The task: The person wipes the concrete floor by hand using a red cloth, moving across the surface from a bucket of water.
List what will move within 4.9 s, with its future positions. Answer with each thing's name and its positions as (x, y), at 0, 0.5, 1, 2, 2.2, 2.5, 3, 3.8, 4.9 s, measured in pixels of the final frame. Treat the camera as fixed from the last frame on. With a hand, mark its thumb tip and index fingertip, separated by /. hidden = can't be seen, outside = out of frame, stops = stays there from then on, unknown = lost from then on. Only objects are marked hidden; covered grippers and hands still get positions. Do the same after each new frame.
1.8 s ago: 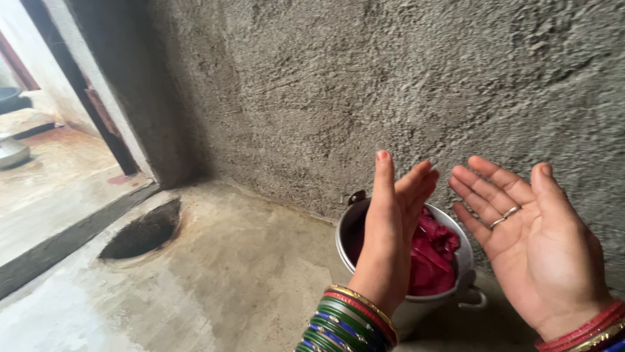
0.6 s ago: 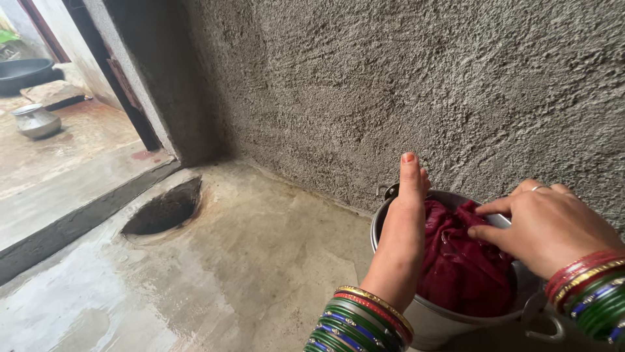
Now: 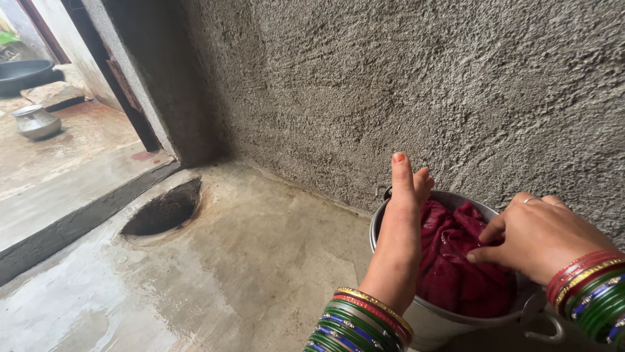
red cloth: (457, 259) (449, 257) (454, 258) (462, 257) (459, 257) (456, 259) (456, 260) (479, 256) (495, 268)
left hand: (393, 160)/(407, 163) (395, 159)/(421, 173) (391, 161)/(426, 174) (400, 168)/(440, 181) (399, 169)/(438, 181) (390, 170)/(438, 185) (391, 171)/(441, 185) (423, 171)/(438, 176) (499, 160)/(508, 179)
right hand: (473, 263)/(489, 242) (461, 272)/(474, 253) (477, 258)/(482, 252) (494, 241)/(507, 240) (473, 238)/(487, 233) (467, 241)/(478, 234) (483, 253)/(487, 229) (507, 229)/(533, 205) (516, 237)/(549, 233)

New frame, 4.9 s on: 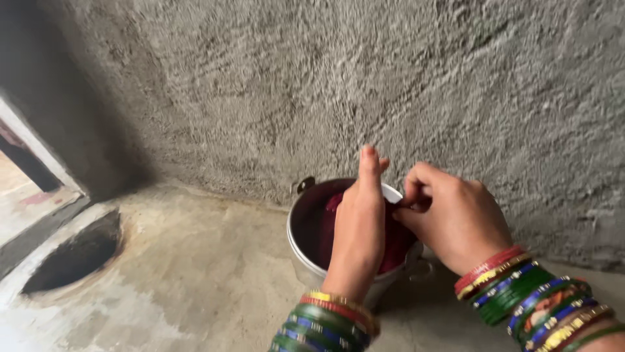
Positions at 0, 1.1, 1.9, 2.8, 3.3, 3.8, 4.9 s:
red cloth: (395, 238) (426, 204) (430, 216) (617, 291) outside outside outside
left hand: (363, 151)/(384, 163) (424, 140)/(424, 164) outside outside outside outside outside
right hand: (396, 209)/(416, 201) (446, 174)/(470, 165) (583, 148)/outside outside outside outside outside

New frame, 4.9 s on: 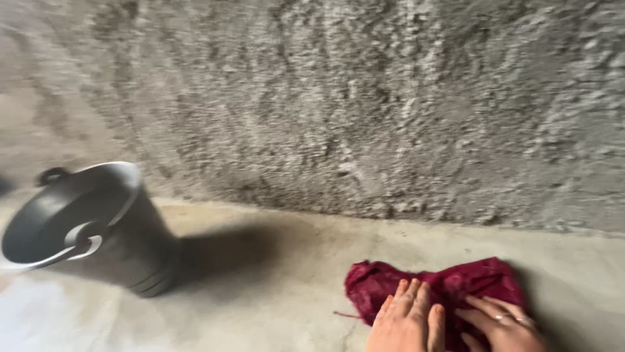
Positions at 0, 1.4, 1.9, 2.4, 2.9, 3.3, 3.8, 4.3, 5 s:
red cloth: (445, 290) (449, 299) (447, 299) (434, 306) (391, 279) (398, 284) (438, 279) (494, 281) (496, 291)
left hand: (439, 308)/(422, 281) (425, 276)/(408, 257) (419, 281)/(400, 264) (403, 276)/(384, 255) (361, 280)/(341, 252) (375, 275)/(351, 248) (383, 276)/(361, 250) (447, 288)/(419, 257) (445, 288)/(420, 257)
right hand: (466, 334)/(458, 305) (457, 338)/(445, 285) (454, 351)/(445, 297) (444, 323)/(425, 271) (352, 301)/(338, 266) (403, 273)/(382, 248) (387, 285)/(386, 252) (467, 286)/(472, 250) (445, 308)/(447, 274)

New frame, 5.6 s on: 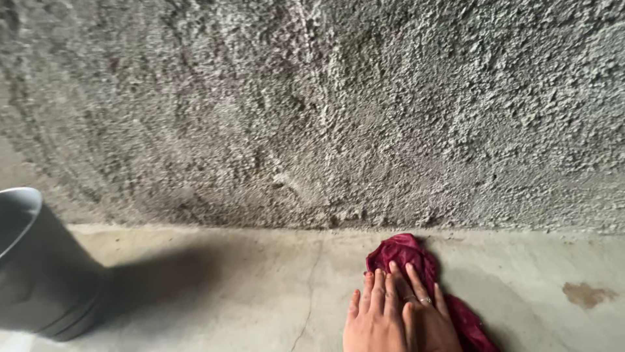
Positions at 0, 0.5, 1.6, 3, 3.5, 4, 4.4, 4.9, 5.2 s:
red cloth: (430, 286) (489, 283) (493, 311) (609, 320) (541, 311) (528, 303) (574, 306) (607, 309) (608, 323)
left hand: (408, 308)/(384, 273) (440, 304)/(413, 273) (437, 292)/(419, 261) (501, 301)/(479, 270) (478, 287)/(455, 257) (472, 285)/(449, 255) (515, 286)/(493, 253) (528, 289)/(502, 257) (533, 296)/(510, 260)
right hand: (392, 316)/(390, 274) (451, 297)/(455, 259) (443, 299)/(442, 260) (565, 290)/(566, 261) (484, 290)/(487, 259) (479, 289)/(481, 256) (528, 281)/(532, 252) (554, 277)/(575, 255) (549, 299)/(566, 273)

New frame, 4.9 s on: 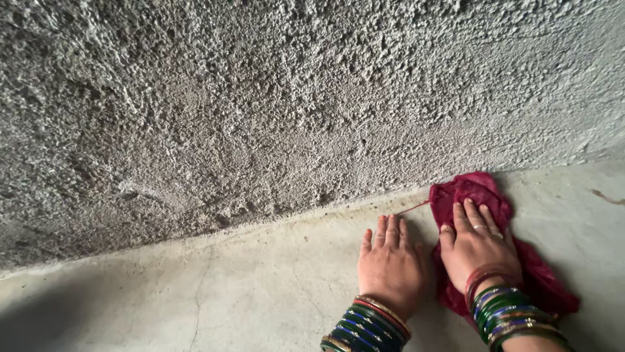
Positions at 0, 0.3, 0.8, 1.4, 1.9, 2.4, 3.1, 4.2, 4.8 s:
red cloth: (488, 246) (487, 261) (490, 258) (486, 266) (486, 250) (484, 244) (516, 244) (508, 230) (475, 246)
left hand: (417, 246)/(397, 218) (423, 251)/(404, 219) (440, 244)/(419, 215) (432, 247)/(412, 215) (417, 251)/(398, 220) (439, 239)/(412, 217) (467, 237)/(444, 209) (440, 251)/(419, 217) (420, 239)/(395, 212)
right hand: (445, 227)/(461, 202) (440, 250)/(454, 220) (449, 252)/(457, 223) (453, 268)/(443, 219) (425, 245)/(431, 206) (437, 234)/(444, 202) (469, 244)/(468, 205) (462, 229)/(469, 198) (423, 238)/(419, 203)

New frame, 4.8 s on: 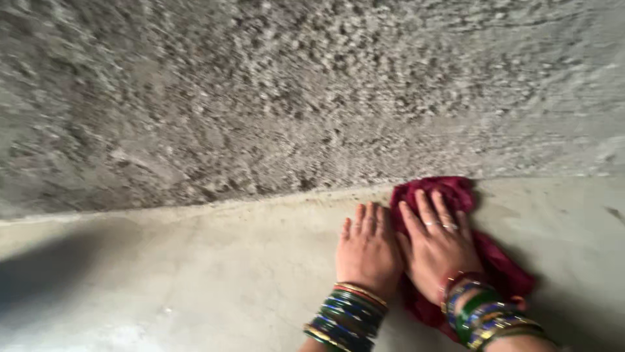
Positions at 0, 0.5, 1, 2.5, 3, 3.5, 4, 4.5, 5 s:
red cloth: (452, 249) (454, 250) (470, 246) (527, 263) (564, 289) (582, 260) outside outside outside
left hand: (396, 235)/(379, 205) (394, 243)/(381, 211) (415, 247)/(400, 213) (422, 266)/(410, 228) (498, 275)/(474, 234) (516, 271)/(494, 230) (560, 271)/(538, 232) (593, 273)/(566, 226) (603, 281)/(573, 235)
right hand: (400, 235)/(403, 199) (403, 238)/(408, 207) (421, 230)/(425, 199) (472, 244)/(496, 212) (501, 283)/(509, 227) (521, 238)/(543, 202) (586, 245)/(615, 212) (604, 256)/(613, 219) (622, 260)/outside

